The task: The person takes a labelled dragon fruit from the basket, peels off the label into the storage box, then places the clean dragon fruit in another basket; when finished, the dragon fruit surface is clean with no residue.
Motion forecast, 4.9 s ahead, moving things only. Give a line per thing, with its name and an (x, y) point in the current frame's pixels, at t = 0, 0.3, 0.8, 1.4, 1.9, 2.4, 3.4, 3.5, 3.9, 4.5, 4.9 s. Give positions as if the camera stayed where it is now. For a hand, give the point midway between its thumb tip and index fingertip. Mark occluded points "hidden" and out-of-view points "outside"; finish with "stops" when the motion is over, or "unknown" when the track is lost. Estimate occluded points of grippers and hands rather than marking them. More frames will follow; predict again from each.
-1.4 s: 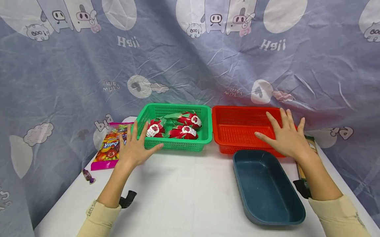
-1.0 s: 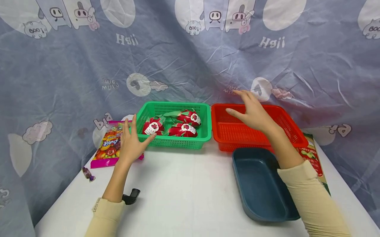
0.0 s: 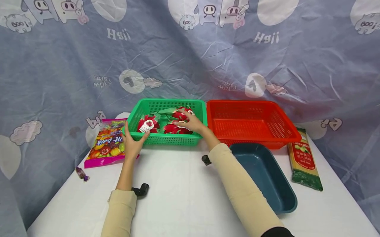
red dragon fruit with green tips: (177, 128) (175, 128) (175, 127) (175, 125) (179, 120) (183, 111) (186, 175) (187, 177) (189, 180) (190, 181) (187, 177)
white printed fruit label: (182, 125) (180, 124) (180, 124) (181, 120) (185, 117) (192, 109) (201, 174) (201, 177) (201, 177) (201, 180) (197, 176)
right hand: (180, 116) (177, 123) (177, 124) (177, 120) (181, 116) (187, 109) (192, 169) (192, 173) (193, 174) (196, 182) (195, 175)

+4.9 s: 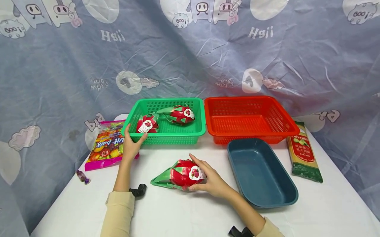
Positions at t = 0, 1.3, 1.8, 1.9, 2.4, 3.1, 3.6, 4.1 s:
red dragon fruit with green tips: (186, 174) (187, 169) (184, 169) (184, 169) (182, 168) (181, 169) (180, 172) (180, 174)
white printed fruit label: (197, 173) (196, 166) (194, 168) (193, 168) (191, 165) (190, 167) (189, 171) (189, 173)
left hand: (141, 129) (189, 168) (186, 168) (186, 168) (185, 168) (185, 168) (184, 171) (184, 173)
right hand: (194, 172) (199, 168) (199, 168) (198, 168) (200, 165) (202, 164) (200, 168) (199, 171)

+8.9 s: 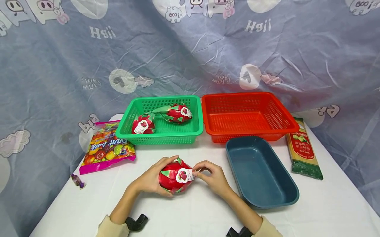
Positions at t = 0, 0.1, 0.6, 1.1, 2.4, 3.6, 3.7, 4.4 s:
red dragon fruit with green tips: (176, 176) (176, 176) (176, 176) (176, 176) (175, 175) (172, 170) stops
white printed fruit label: (185, 175) (185, 175) (185, 175) (185, 174) (185, 175) (213, 167) (222, 164) (233, 161)
left hand: (179, 176) (179, 176) (179, 176) (179, 175) (179, 174) (174, 170) stops
right hand: (198, 172) (198, 171) (197, 173) (198, 171) (197, 173) (220, 164) (229, 163) (242, 159)

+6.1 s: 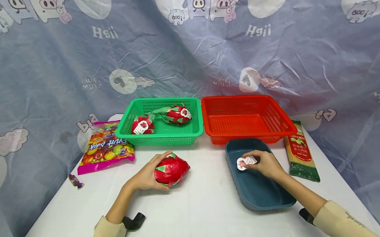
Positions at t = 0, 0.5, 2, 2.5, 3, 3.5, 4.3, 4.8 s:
right hand: (248, 162) (246, 161) (249, 162) (251, 160) (250, 161) (250, 162) (273, 129) (293, 124)

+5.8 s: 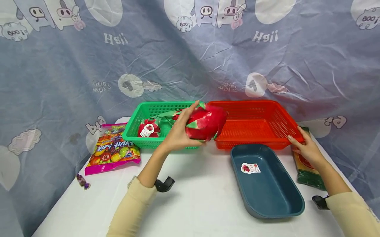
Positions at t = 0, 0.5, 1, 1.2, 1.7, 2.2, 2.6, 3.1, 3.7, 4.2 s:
red dragon fruit with green tips: (206, 122) (228, 99) (241, 99) (241, 104) (239, 113) (247, 120) (248, 126) (248, 125) (261, 117) (271, 126)
left hand: (207, 124) (230, 97) (242, 96) (243, 100) (242, 110) (252, 116) (253, 123) (252, 120) (265, 113) (273, 122)

